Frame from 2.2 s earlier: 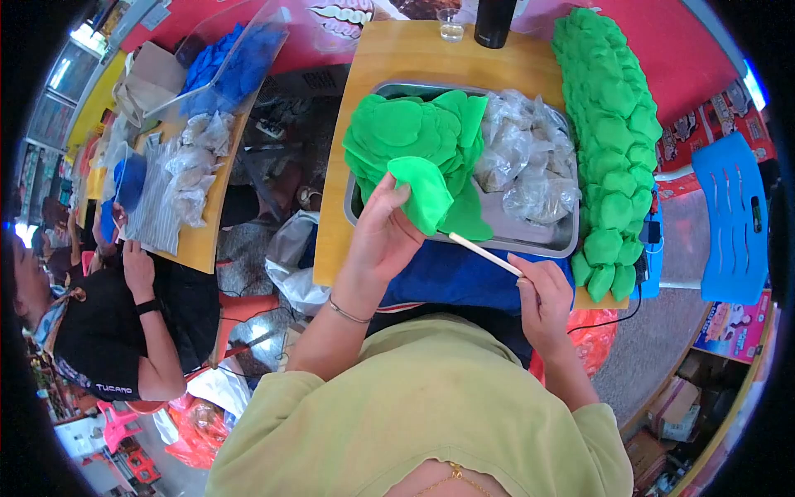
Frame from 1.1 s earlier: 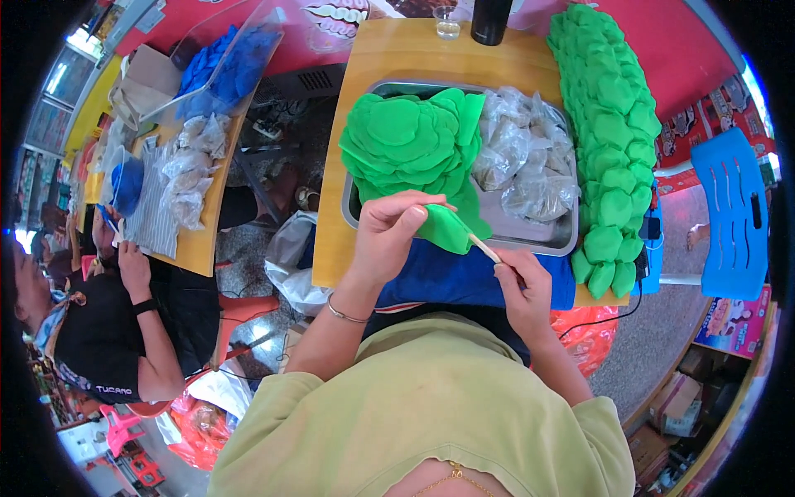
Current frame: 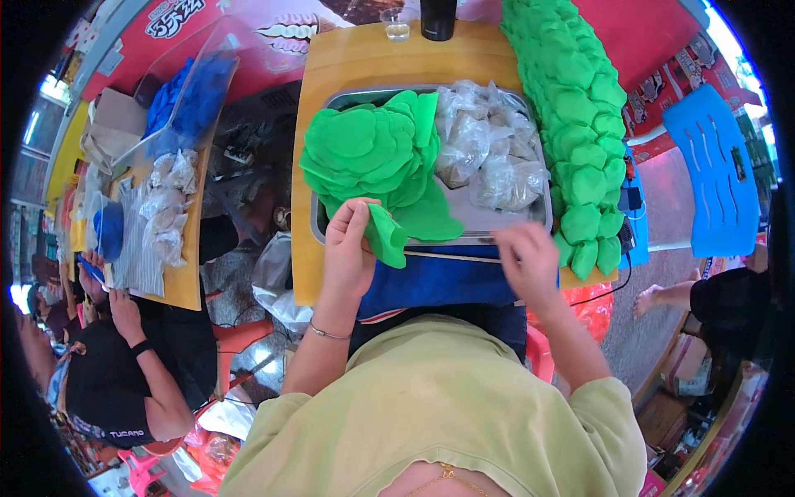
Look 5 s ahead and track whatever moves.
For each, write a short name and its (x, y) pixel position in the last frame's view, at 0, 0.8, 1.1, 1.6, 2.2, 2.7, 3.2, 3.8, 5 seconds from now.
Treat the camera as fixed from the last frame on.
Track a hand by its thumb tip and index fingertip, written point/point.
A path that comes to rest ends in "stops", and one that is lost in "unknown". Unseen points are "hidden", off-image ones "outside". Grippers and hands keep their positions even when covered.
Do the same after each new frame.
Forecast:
green fabric pouch: (385, 236) (421, 271) (413, 271) (416, 271) (413, 262) (400, 255) (405, 264) (424, 265) (418, 258)
clear plastic bag of filling: (509, 184) (484, 228) (472, 224) (473, 207) (472, 187) (458, 181) (456, 187) (455, 194) (447, 209)
left hand: (362, 202)/(377, 201) (467, 239)/(471, 224) (439, 217)/(448, 220) (437, 216)/(453, 209) (426, 203)/(437, 196) (404, 188)/(425, 186) (431, 208)/(441, 172) (427, 197)/(451, 174) (444, 187)/(460, 191)
right hand: (505, 242)/(498, 228) (500, 213)/(503, 200) (502, 228)/(495, 188) (514, 177)/(501, 160) (460, 170)/(466, 151) (454, 166)/(454, 150) (449, 138)/(455, 127) (451, 163)/(451, 144) (483, 188)/(503, 135)

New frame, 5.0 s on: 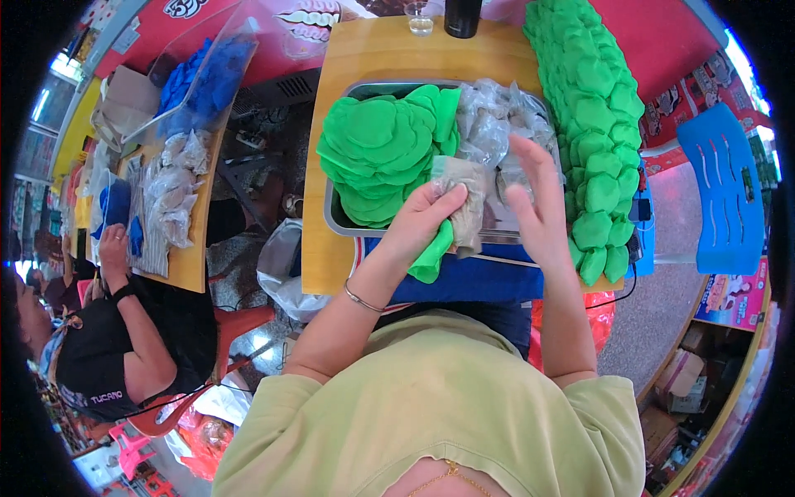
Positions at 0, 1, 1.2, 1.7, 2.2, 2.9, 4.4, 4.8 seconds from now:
green fabric pouch: (431, 252) (436, 206) (435, 206) (435, 210) (439, 218) (445, 222) stops
clear plastic bag of filling: (462, 205) (484, 199) (487, 199) (497, 202) (490, 206) (491, 208) (495, 222) (494, 227)
left hand: (462, 182)/(477, 187) (415, 155)/(434, 165) (431, 173)/(432, 172) (428, 185)/(445, 180) (438, 194)/(457, 192) (462, 212)/(467, 199) (459, 201)/(472, 195) (462, 205)/(474, 198)
right hand: (501, 186)/(524, 135) (492, 209)/(485, 180) (492, 211)/(489, 180) (502, 211)/(508, 173) (484, 219)/(491, 183) (479, 212)/(490, 201) (485, 217)/(488, 208) (484, 228)/(482, 220)

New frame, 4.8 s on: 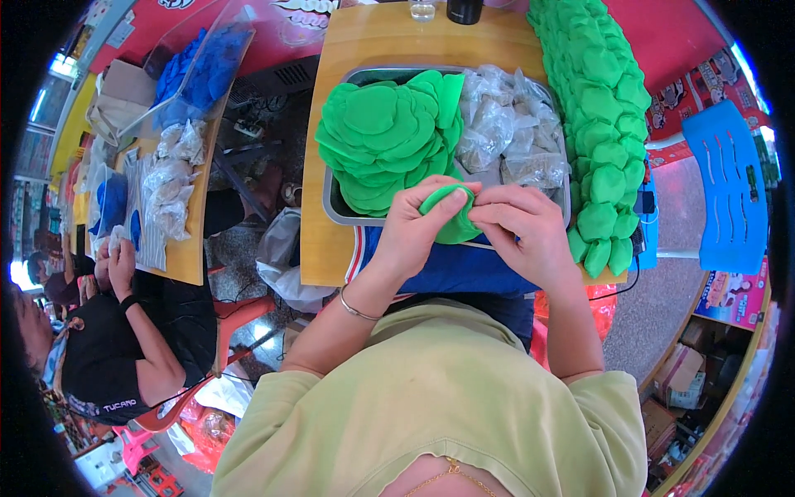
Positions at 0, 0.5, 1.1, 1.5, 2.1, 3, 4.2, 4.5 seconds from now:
green fabric pouch: (451, 214) (451, 218) (446, 208) (457, 218) (461, 227) (480, 229) stops
clear plastic bag of filling: (499, 217) (498, 223) (495, 217) (498, 208) (501, 231) (514, 207) stops
left hand: (466, 194)/(479, 186) (469, 202)/(466, 195) (466, 210)/(462, 188) (470, 215)/(474, 199) (478, 208)/(491, 192) (480, 209)/(479, 195) (465, 197)/(471, 193) (463, 198)/(471, 194)
right hand: (488, 218)/(487, 209) (489, 222)/(496, 205) (492, 220)/(498, 197) (495, 212)/(495, 195) (498, 225)/(496, 218) (504, 218)/(505, 189) (515, 203)/(506, 169) (512, 214)/(503, 173)

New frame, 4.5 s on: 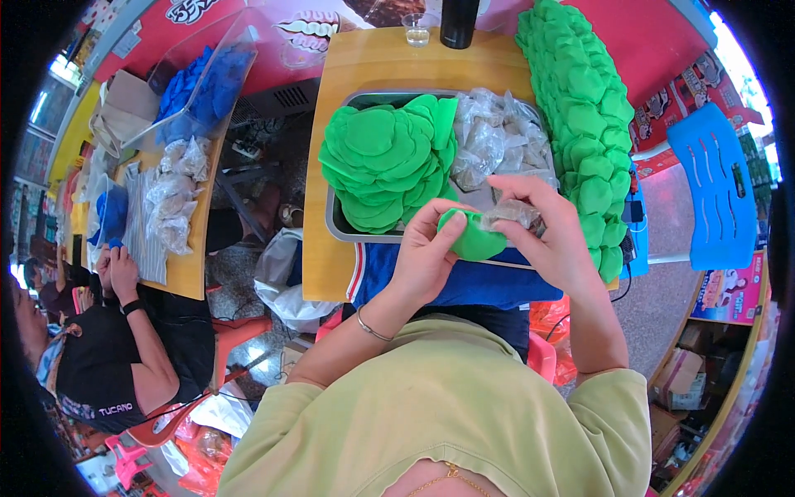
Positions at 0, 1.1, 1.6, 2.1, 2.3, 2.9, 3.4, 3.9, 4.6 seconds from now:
green fabric pouch: (473, 236) (472, 239) (469, 239) (466, 237) (464, 241) (461, 231) (451, 223) (443, 216) (456, 260)
clear plastic bag of filling: (509, 215) (506, 215) (508, 222) (507, 221) (505, 231) (507, 231) (492, 225) (475, 228) (482, 253)
left hand: (460, 213)/(467, 209) (458, 213)/(467, 212) (463, 211)/(469, 208) (472, 216)/(476, 211) (476, 220)/(480, 215) (475, 215)/(474, 203) (469, 216)/(459, 202) (451, 197)/(449, 182) (458, 263)/(456, 248)
right hand: (505, 226)/(496, 188) (497, 215)/(504, 193) (501, 216)/(509, 205) (499, 218)/(510, 208) (495, 231)/(503, 219) (487, 225)/(490, 217) (477, 222)/(488, 203) (483, 237)/(491, 207) (484, 255)/(494, 244)

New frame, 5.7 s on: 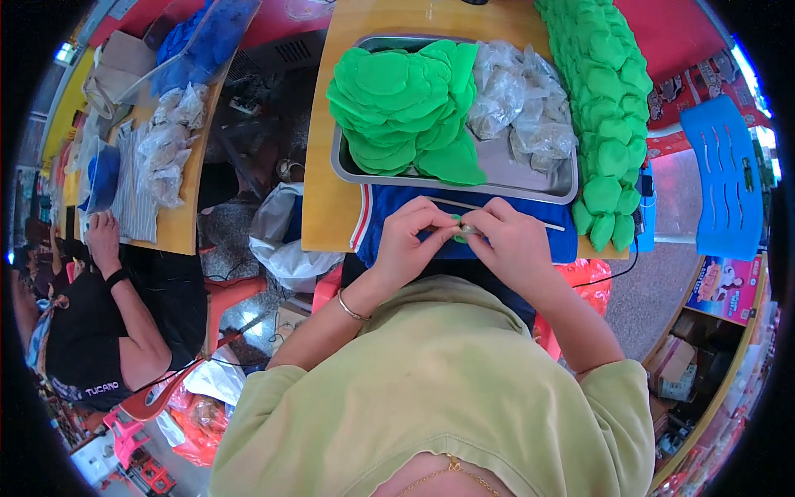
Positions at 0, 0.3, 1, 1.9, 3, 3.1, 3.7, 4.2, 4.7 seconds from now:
green fabric pouch: (457, 229) (455, 231) (452, 228) (463, 242) (504, 164) (502, 151) (472, 119) (576, 143) (471, 114)
left hand: (458, 229)/(457, 223) (455, 231)/(453, 226) (441, 228)/(443, 214) (457, 253)/(456, 234) (504, 182)/(496, 136) (501, 168)/(491, 119) (470, 120)/(472, 91) (373, 80)/(468, 60) (363, 72)/(482, 58)
right hand: (480, 230)/(477, 220) (473, 228)/(477, 218) (470, 236)/(473, 219) (477, 254)/(484, 233) (516, 171)/(527, 147) (516, 158)/(522, 132) (499, 128)/(504, 98) (533, 87)/(530, 82) (508, 106)/(521, 85)

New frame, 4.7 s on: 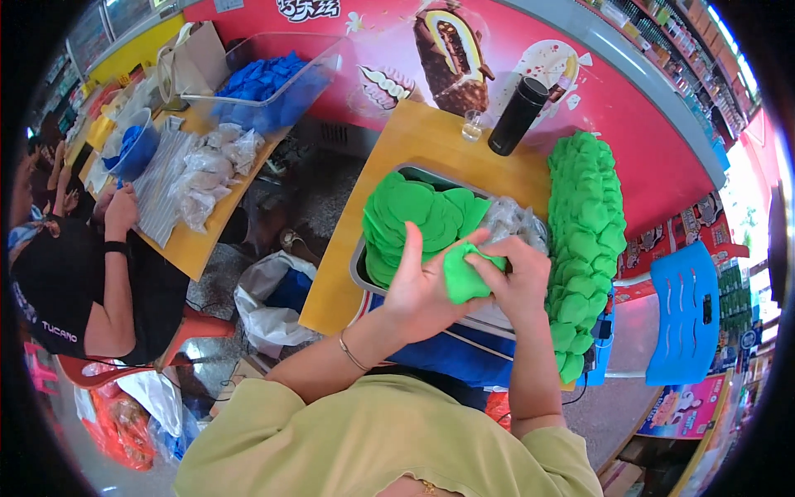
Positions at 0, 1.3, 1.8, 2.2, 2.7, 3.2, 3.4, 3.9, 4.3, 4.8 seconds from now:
green fabric pouch: (470, 272) (487, 273) (480, 251) (478, 231) (463, 237) (451, 264) (454, 272) (510, 297) (591, 244) (593, 218)
left hand: (406, 217)/(489, 228) (408, 225)/(490, 225) (480, 264)/(480, 235) (457, 237)/(480, 207) (458, 240)/(468, 214) (450, 264)/(458, 255) (453, 270)/(465, 261) (538, 309)/(557, 283) (720, 403)/(671, 456) (625, 435)/(643, 444)
right hand: (495, 272)/(508, 259) (500, 259)/(508, 237) (499, 232)/(509, 222) (522, 220)/(525, 219) (467, 236)/(482, 214) (460, 277)/(480, 261) (461, 285)/(480, 277) (520, 297)/(533, 299) (605, 240)/(612, 247) (603, 218)/(607, 214)

